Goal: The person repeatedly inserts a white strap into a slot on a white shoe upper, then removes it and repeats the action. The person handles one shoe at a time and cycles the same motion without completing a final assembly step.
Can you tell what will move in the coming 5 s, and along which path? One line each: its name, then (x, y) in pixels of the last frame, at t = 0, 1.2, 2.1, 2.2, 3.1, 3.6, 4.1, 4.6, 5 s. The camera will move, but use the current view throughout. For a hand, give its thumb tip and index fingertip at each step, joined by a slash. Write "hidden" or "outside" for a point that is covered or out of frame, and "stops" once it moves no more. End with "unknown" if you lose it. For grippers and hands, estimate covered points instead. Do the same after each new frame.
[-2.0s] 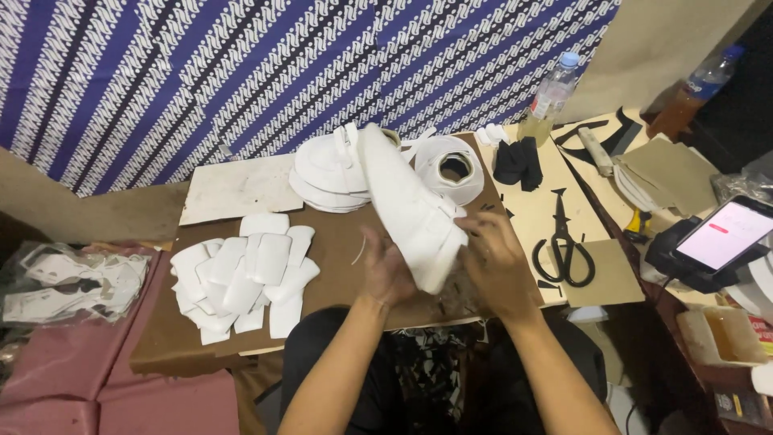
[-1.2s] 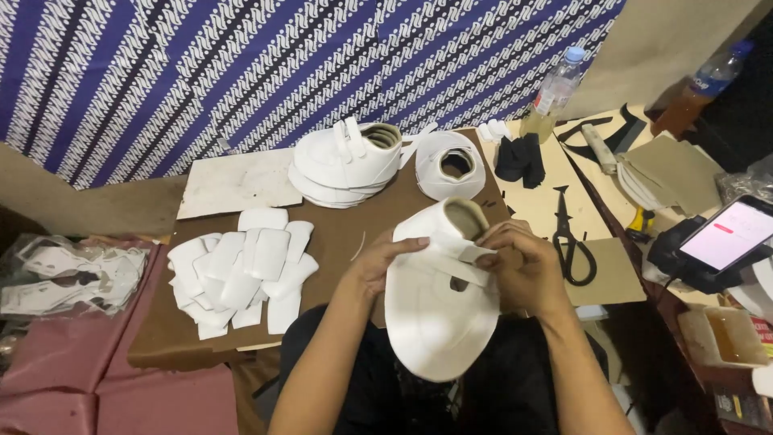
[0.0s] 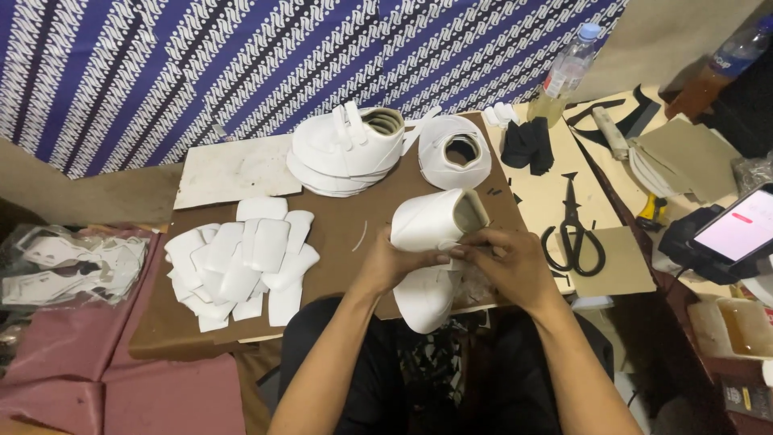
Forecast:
white shoe upper with straps: (431, 254) (437, 279) (440, 295) (437, 294) (535, 196) (453, 236) (452, 230) (443, 177) (441, 138)
left hand: (453, 264)/(441, 223) (422, 252)/(432, 215) (393, 230)/(410, 212) (388, 230)/(417, 214) (378, 217)/(456, 203) (429, 214)/(430, 190) (426, 194)/(445, 205) (363, 186)/(409, 178) (370, 213)/(388, 202)
right hand: (460, 251)/(459, 246) (465, 253)/(469, 226) (498, 219)/(445, 211) (505, 217)/(460, 215) (571, 196)/(552, 179) (492, 212)/(486, 179) (529, 204)/(543, 182) (465, 191)/(478, 202) (441, 165)/(446, 156)

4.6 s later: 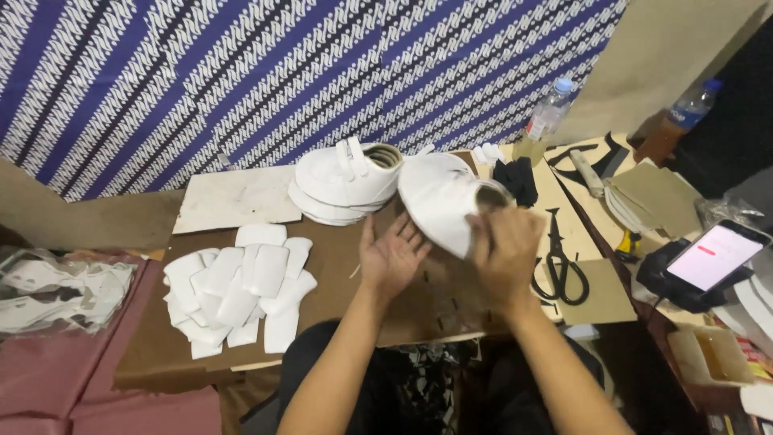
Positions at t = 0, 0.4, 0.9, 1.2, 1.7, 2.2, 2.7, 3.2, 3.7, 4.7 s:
white shoe upper with straps: (449, 203) (442, 172) (451, 181) stops
white shoe upper with straps: (348, 172) (348, 172) (348, 172) (344, 169) (410, 270) (426, 272) (436, 267) (407, 253) (426, 289) (424, 287)
left hand: (368, 213)/(411, 206) (370, 240)/(387, 231) (364, 240)/(379, 232) (353, 241)/(367, 233) (379, 226)/(400, 214) (421, 249)/(422, 232) (436, 243)/(430, 242) (403, 218)/(402, 226) (431, 252)/(417, 244) (438, 262)/(410, 241)
right hand: (465, 218)/(477, 229) (438, 196)/(443, 189) (408, 174)/(421, 152) (361, 168)/(365, 152) (453, 213)/(441, 212) (454, 256)/(450, 235) (447, 259)/(447, 248) (544, 226)/(533, 229) (469, 247)/(475, 244) (441, 257)/(447, 247)

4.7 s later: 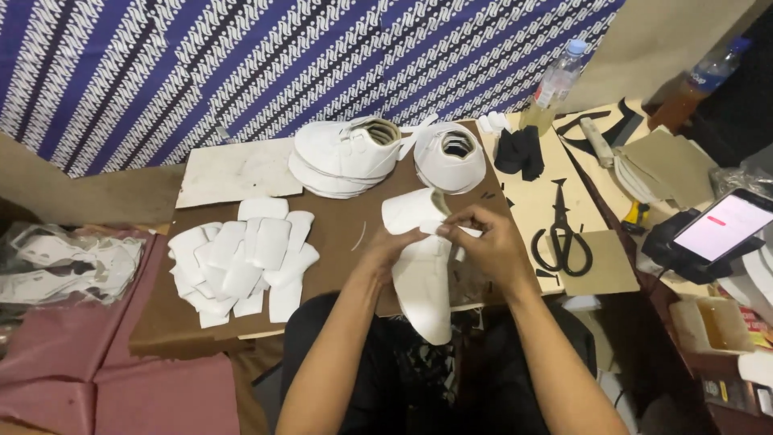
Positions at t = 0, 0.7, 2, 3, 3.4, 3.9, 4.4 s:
white shoe upper with straps: (422, 260) (423, 264) (421, 261) (429, 272) stops
left hand: (435, 236)/(409, 215) (426, 229)/(414, 210) (421, 220)/(415, 190) (395, 246)/(411, 210) (395, 251)/(414, 212) (394, 251)/(417, 211) (401, 242)/(422, 213)
right hand: (438, 230)/(444, 220) (462, 234)/(460, 220) (461, 231)/(466, 229) (457, 242)/(461, 230) (467, 249)/(473, 233) (466, 251)/(474, 231) (454, 257)/(460, 243)

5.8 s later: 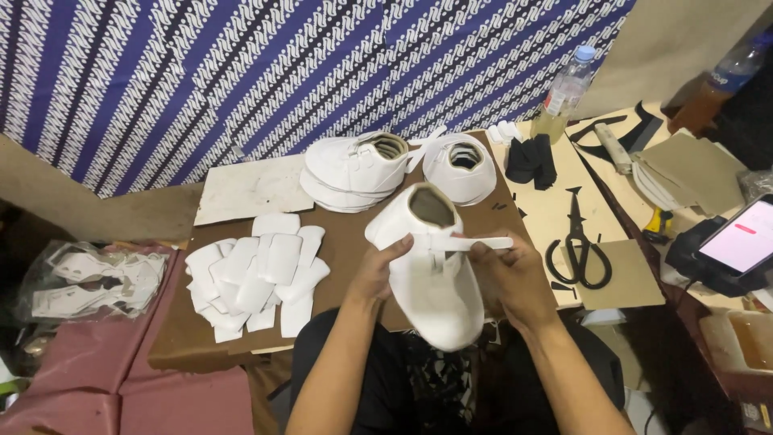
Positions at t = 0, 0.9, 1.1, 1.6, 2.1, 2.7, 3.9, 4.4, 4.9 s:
white shoe upper with straps: (429, 266) (433, 292) (434, 292) (445, 308) (425, 348) (416, 250) (425, 244) (465, 286) (430, 271)
left hand: (416, 234)/(418, 213) (390, 273)/(412, 243) (390, 277)/(413, 247) (400, 271)/(428, 256) (430, 294)/(453, 269) (382, 219)/(384, 198) (440, 250)/(422, 232) (387, 228)/(442, 267) (432, 241)/(432, 236)
right hand: (470, 243)/(468, 244) (470, 264)/(472, 255) (468, 265)/(471, 254) (469, 267)/(452, 232) (523, 229)/(429, 254) (498, 260)/(471, 253) (466, 233)/(469, 231) (499, 188)/(492, 194) (467, 249)/(463, 232)

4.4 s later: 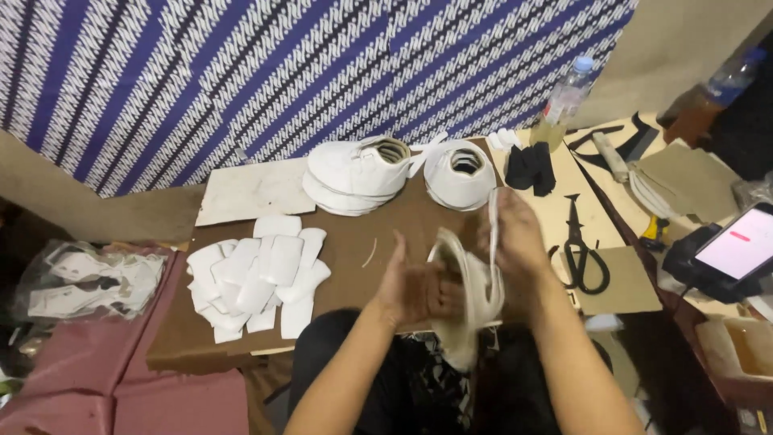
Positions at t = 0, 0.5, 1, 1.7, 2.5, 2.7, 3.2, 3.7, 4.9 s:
white shoe upper with straps: (465, 290) (431, 274) (434, 272) (433, 275) (428, 270) (439, 269) (432, 243) (432, 269) (438, 287)
left hand: (389, 231)/(442, 271) (433, 245)/(433, 240) (441, 242)/(437, 236) (440, 249)/(439, 239) (430, 254)/(425, 228) (434, 262)/(429, 237) (435, 250)/(416, 214) (405, 253)/(413, 219) (402, 276)/(418, 240)
right hand: (499, 194)/(492, 200) (468, 253)/(463, 236) (462, 258)/(463, 245) (450, 255)/(453, 246) (452, 267)/(456, 254) (443, 258)/(446, 251) (440, 255)/(449, 257) (457, 262)/(458, 254) (463, 279)/(486, 231)

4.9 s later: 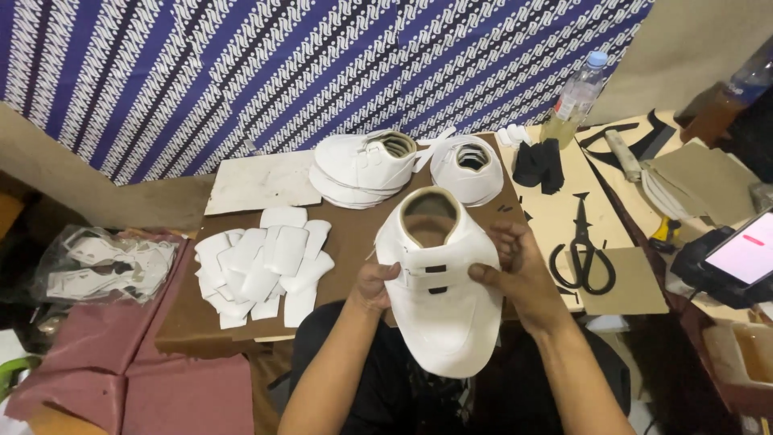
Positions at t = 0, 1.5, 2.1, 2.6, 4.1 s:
white shoe upper with straps: (438, 280) (431, 220) (449, 160) (459, 163) (459, 163)
white shoe upper with straps: (365, 160) (365, 160) (365, 160) (354, 163) (411, 212)
left hand: (404, 269)/(421, 234) (406, 195)/(432, 197) (393, 223)/(398, 221) (380, 229)/(386, 225) (437, 245)/(426, 207)
right hand: (462, 273)/(488, 226) (440, 251)/(459, 254) (455, 163)/(467, 157) (374, 174)/(382, 152) (442, 236)/(431, 242)

